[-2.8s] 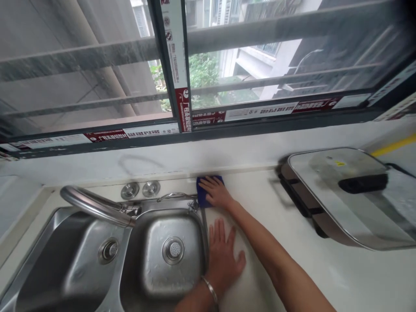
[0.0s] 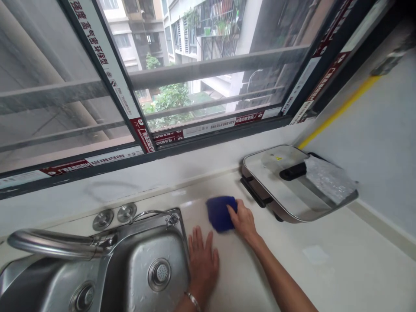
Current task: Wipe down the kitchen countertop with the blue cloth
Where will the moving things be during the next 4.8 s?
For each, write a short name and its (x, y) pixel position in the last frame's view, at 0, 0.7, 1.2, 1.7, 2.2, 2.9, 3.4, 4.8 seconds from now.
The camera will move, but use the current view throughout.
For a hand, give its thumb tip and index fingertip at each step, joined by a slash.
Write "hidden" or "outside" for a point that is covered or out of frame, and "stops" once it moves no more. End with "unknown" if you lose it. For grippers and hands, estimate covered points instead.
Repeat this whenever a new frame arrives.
blue cloth: (222, 213) (215, 176) (179, 188) (149, 198) (179, 188) (223, 165) (228, 147) (208, 161)
left hand: (215, 250)/(212, 233) (215, 252)/(212, 233) (214, 254)/(208, 231) (217, 259)/(212, 235) (217, 253)/(212, 233) (213, 250)/(211, 232) (214, 249)/(211, 231) (216, 254)/(211, 234)
right hand: (229, 207)/(232, 203) (209, 181)/(210, 173) (177, 199)/(171, 191) (154, 206)/(143, 204) (181, 193)/(174, 194) (226, 164)/(229, 161) (221, 154)/(227, 145) (198, 167)/(206, 158)

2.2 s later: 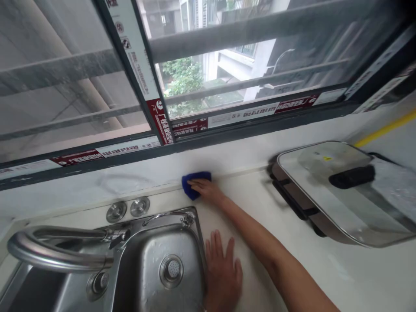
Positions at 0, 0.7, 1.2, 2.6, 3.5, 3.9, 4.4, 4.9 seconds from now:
blue cloth: (195, 184) (250, 161) (262, 140) (235, 156) (140, 180) (195, 177) (243, 188) (279, 289)
left hand: (239, 263)/(233, 239) (234, 257)/(233, 238) (234, 256)/(232, 237) (237, 262)/(232, 240) (239, 267)/(231, 242) (240, 264)/(232, 240) (235, 259)/(233, 239) (230, 257)/(230, 237)
right hand: (198, 190)/(190, 190) (255, 160)/(258, 156) (251, 148)/(260, 137) (221, 162)/(231, 151) (145, 192)/(140, 194) (199, 188)/(190, 187) (245, 201)/(235, 194) outside/(266, 290)

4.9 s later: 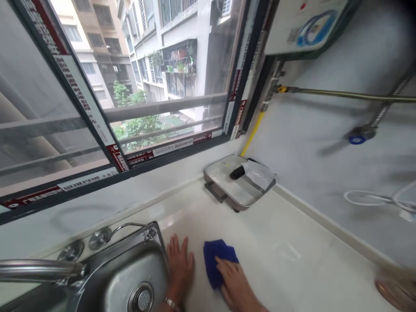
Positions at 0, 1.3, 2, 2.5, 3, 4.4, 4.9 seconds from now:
blue cloth: (220, 261) (243, 189) (219, 165) (223, 162) (236, 159) (252, 273) (229, 232)
left hand: (186, 253)/(185, 237) (191, 280)/(184, 261) (189, 248)/(183, 235) stops
right hand: (227, 288)/(212, 266) (235, 196)/(233, 188) (213, 168)/(214, 165) (221, 165)/(220, 161) (231, 159)/(233, 157) (252, 289)/(243, 265) (223, 244)/(222, 228)

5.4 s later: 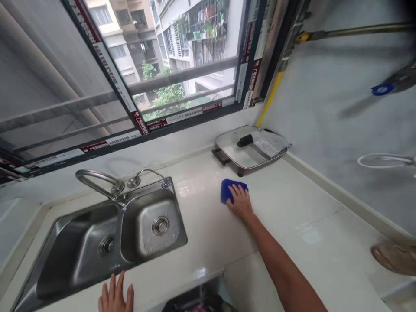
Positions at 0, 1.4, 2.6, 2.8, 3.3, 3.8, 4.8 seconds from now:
blue cloth: (233, 191) (192, 261) (218, 253) (216, 251) (187, 202) (178, 176) (199, 215)
left hand: (127, 288)/(121, 274) (108, 294)/(107, 278) (111, 292)/(109, 279) (111, 292)/(109, 279) (109, 292)/(109, 281) (110, 295)/(109, 284) (109, 295)/(109, 284)
right hand: (230, 200)/(229, 187) (192, 282)/(188, 256) (223, 272)/(212, 251) (220, 268)/(208, 247) (187, 213)/(184, 201) (175, 183)/(174, 175) (199, 227)/(195, 213)

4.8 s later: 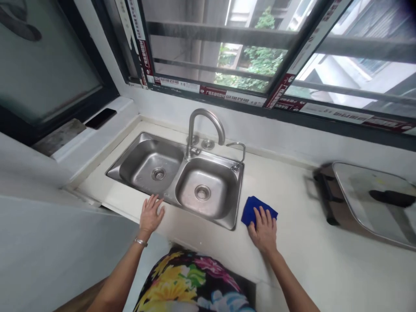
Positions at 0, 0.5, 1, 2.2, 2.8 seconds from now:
blue cloth: (259, 213) (236, 240) (209, 229) (254, 181) (260, 161)
right hand: (252, 223)/(255, 209) (233, 254)/(232, 234) (209, 246)/(204, 225) (246, 188)/(249, 177) (256, 165)/(258, 157)

